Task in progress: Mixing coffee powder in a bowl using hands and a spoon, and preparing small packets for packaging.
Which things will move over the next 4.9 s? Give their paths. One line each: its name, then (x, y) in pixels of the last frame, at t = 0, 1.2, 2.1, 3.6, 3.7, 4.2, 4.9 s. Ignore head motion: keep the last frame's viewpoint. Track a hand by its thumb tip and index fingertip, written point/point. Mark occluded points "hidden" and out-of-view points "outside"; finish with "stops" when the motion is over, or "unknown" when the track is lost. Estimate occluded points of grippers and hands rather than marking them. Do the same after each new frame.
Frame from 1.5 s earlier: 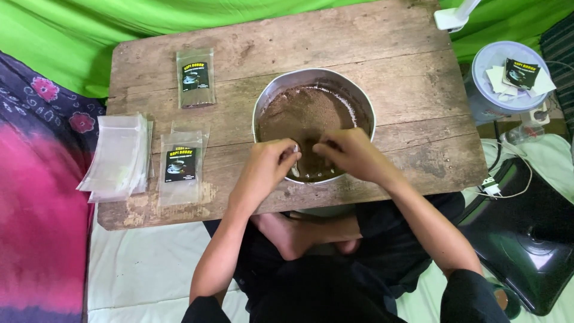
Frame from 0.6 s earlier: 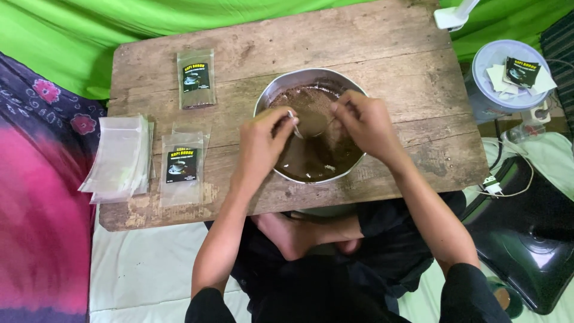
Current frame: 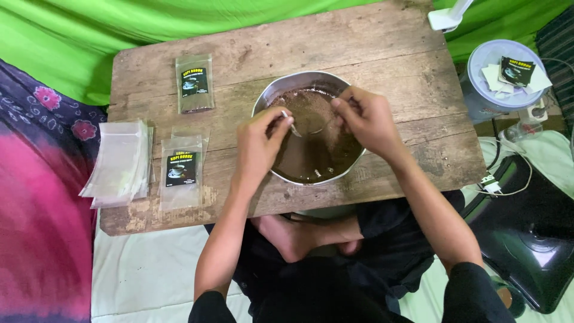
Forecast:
small white plastic spoon: (291, 125) (294, 116) (293, 99) (301, 103) (294, 101) (300, 91) (286, 98)
metal spoon: (320, 127) hidden hidden (319, 109) (317, 104) hidden hidden
left hand: (290, 121)/(292, 115) (295, 122)/(297, 116) (289, 104)/(291, 102) (299, 108)/(306, 104) (293, 106)/(300, 101) (297, 95)/(303, 92) (279, 103)/(284, 96)
right hand: (333, 103)/(333, 111) (328, 120)/(336, 122) (335, 103)/(338, 105) (330, 113)/(324, 113) (338, 110)/(330, 107) (319, 102)/(316, 102) (300, 107)/(302, 107)

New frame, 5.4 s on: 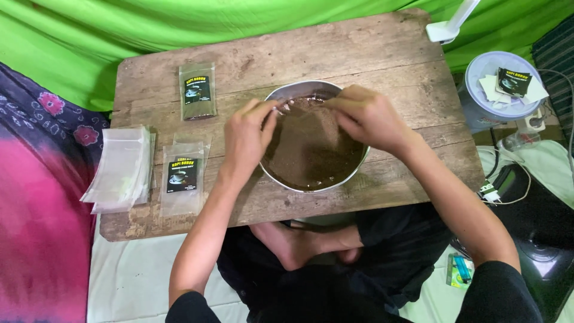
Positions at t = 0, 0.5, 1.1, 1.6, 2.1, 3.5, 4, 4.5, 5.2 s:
small white plastic spoon: (281, 108) (291, 106) (301, 108) (322, 101) (326, 108) (352, 100) stops
clear zip pouch with black label: (182, 180) (182, 180) (182, 180) (182, 180) (182, 180) (192, 167) (194, 169) (217, 142) (284, 112)
left hand: (276, 113)/(281, 107) (292, 114)/(298, 108) (302, 113)/(308, 109) (317, 102)/(320, 79) (317, 104)/(322, 79) (208, 162)/(185, 139) (217, 164)/(175, 143) (260, 138)/(201, 109) (318, 124)/(291, 91)
right hand: (336, 110)/(332, 112) (339, 100)/(335, 98) (300, 86)/(301, 84) (327, 110)/(323, 100) (328, 106)/(328, 100) (381, 80)/(381, 81) (365, 83)/(365, 91) (357, 95)/(350, 98) (317, 107)/(313, 103)

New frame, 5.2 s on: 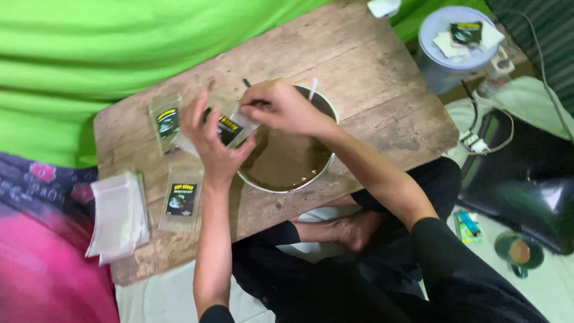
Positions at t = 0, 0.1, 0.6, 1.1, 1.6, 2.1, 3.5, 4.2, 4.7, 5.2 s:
clear zip pouch with black label: (221, 127) (224, 121) (215, 110) (214, 101) (171, 102) (187, 86) (193, 96) (184, 90) (132, 74) (164, 74)
left hand: (260, 128)/(220, 107) (264, 124)/(218, 105) (261, 118)/(227, 94) (233, 83)/(214, 91) (196, 105)/(187, 123) (239, 110)/(191, 49) (236, 106)/(195, 56) (235, 96)/(183, 53) (170, 79)/(116, 44) (207, 85)/(131, 30)
right hand: (247, 114)/(244, 112) (245, 109)/(245, 108) (243, 108)/(245, 109) (244, 99)/(248, 98) (215, 106)/(226, 105) (239, 81)/(240, 84) (236, 79)/(209, 22) (202, 88)/(204, 92) (223, 149)/(187, 40) (234, 129)/(194, 40)

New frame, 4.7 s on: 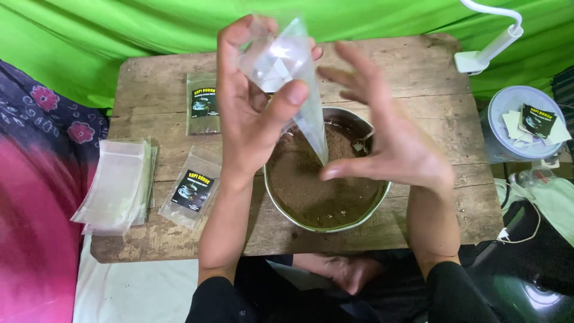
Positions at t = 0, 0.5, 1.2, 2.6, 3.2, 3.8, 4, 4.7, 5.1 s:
small white plastic spoon: hidden hidden hidden (380, 148) (380, 148) (383, 153) (383, 149) (374, 140) (368, 135)
clear zip pouch with black label: (292, 85) (302, 81) (306, 79) (275, 94) (258, 178) (254, 159) (259, 166) (256, 144) (253, 143)
left hand: (312, 93)/(263, 19) (348, 114)/(283, 4) (316, 94)/(289, 4) (291, 91)/(278, 32) (255, 145)/(258, 127) (261, 137)/(260, 109) (267, 141)/(251, 112) (278, 130)/(272, 105) (278, 159)/(258, 106)
right hand: (320, 185)/(344, 45) (325, 155)/(338, 40) (319, 134)/(334, 35) (340, 140)/(334, 69) (404, 129)/(398, 117) (387, 103)/(386, 95) (384, 108)/(387, 108) (373, 94)/(375, 95) (369, 107)/(365, 103)

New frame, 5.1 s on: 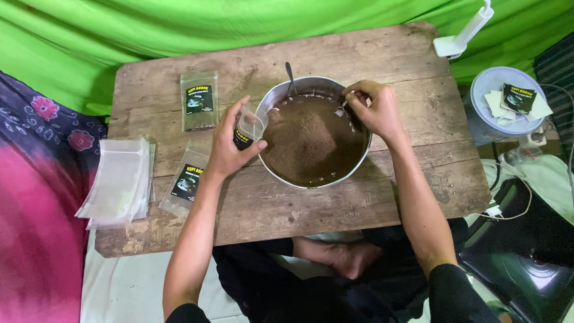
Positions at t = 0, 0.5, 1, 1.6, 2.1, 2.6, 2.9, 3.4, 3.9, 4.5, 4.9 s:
small white plastic spoon: (344, 104) (330, 108) (331, 106) (332, 101) (304, 114) (280, 125) (278, 121) (294, 107) (322, 89) (323, 95) (320, 96)
clear zip pouch with black label: (247, 131) (254, 135) (256, 137) (260, 139) (264, 138) (263, 139) (261, 140) (256, 136) (220, 130) (228, 125) (230, 124)
left hand: (270, 144)/(249, 98) (276, 153)/(254, 108) (277, 155)/(256, 110) (281, 153)/(264, 111) (287, 153)/(268, 113) (284, 151)/(266, 114) (282, 153)/(264, 110) (278, 146)/(257, 109) (227, 132)/(193, 101) (246, 128)/(212, 98) (249, 132)/(216, 98)
right hand: (350, 98)/(345, 94) (343, 103)/(336, 100) (340, 107)/(333, 104) (352, 96)/(345, 94) (327, 110)/(318, 106) (304, 137)/(296, 131) (309, 133)/(296, 127) (327, 126)/(319, 120) (353, 97)/(345, 93) (348, 98)/(336, 94) (341, 101)/(336, 93)

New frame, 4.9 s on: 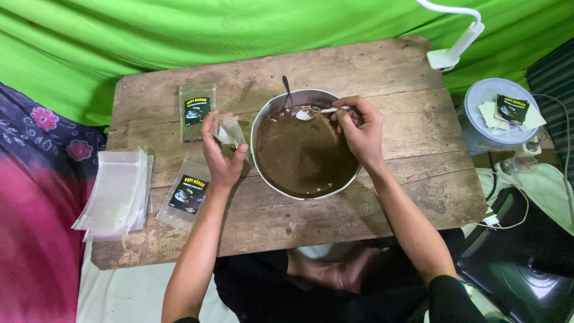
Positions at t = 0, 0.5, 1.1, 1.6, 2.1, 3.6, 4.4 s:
small white plastic spoon: (318, 111) (324, 124) (332, 123) (329, 123) (326, 123) (273, 137) (315, 107)
clear zip pouch with black label: (229, 135) (231, 142) (248, 145) (248, 145) (251, 144) (255, 146) (225, 137)
left hand: (248, 143)/(216, 109) (243, 157)/(217, 112) (263, 158)/(244, 116) (263, 157)/(245, 117) (267, 157)/(249, 117) (275, 161)/(256, 120) (246, 143)/(200, 111)
right hand: (341, 111)/(335, 103) (344, 116)/(336, 113) (354, 112)/(343, 111) (345, 113)/(335, 114) (345, 114)/(335, 114) (297, 140)/(285, 137) (337, 108)/(329, 102)

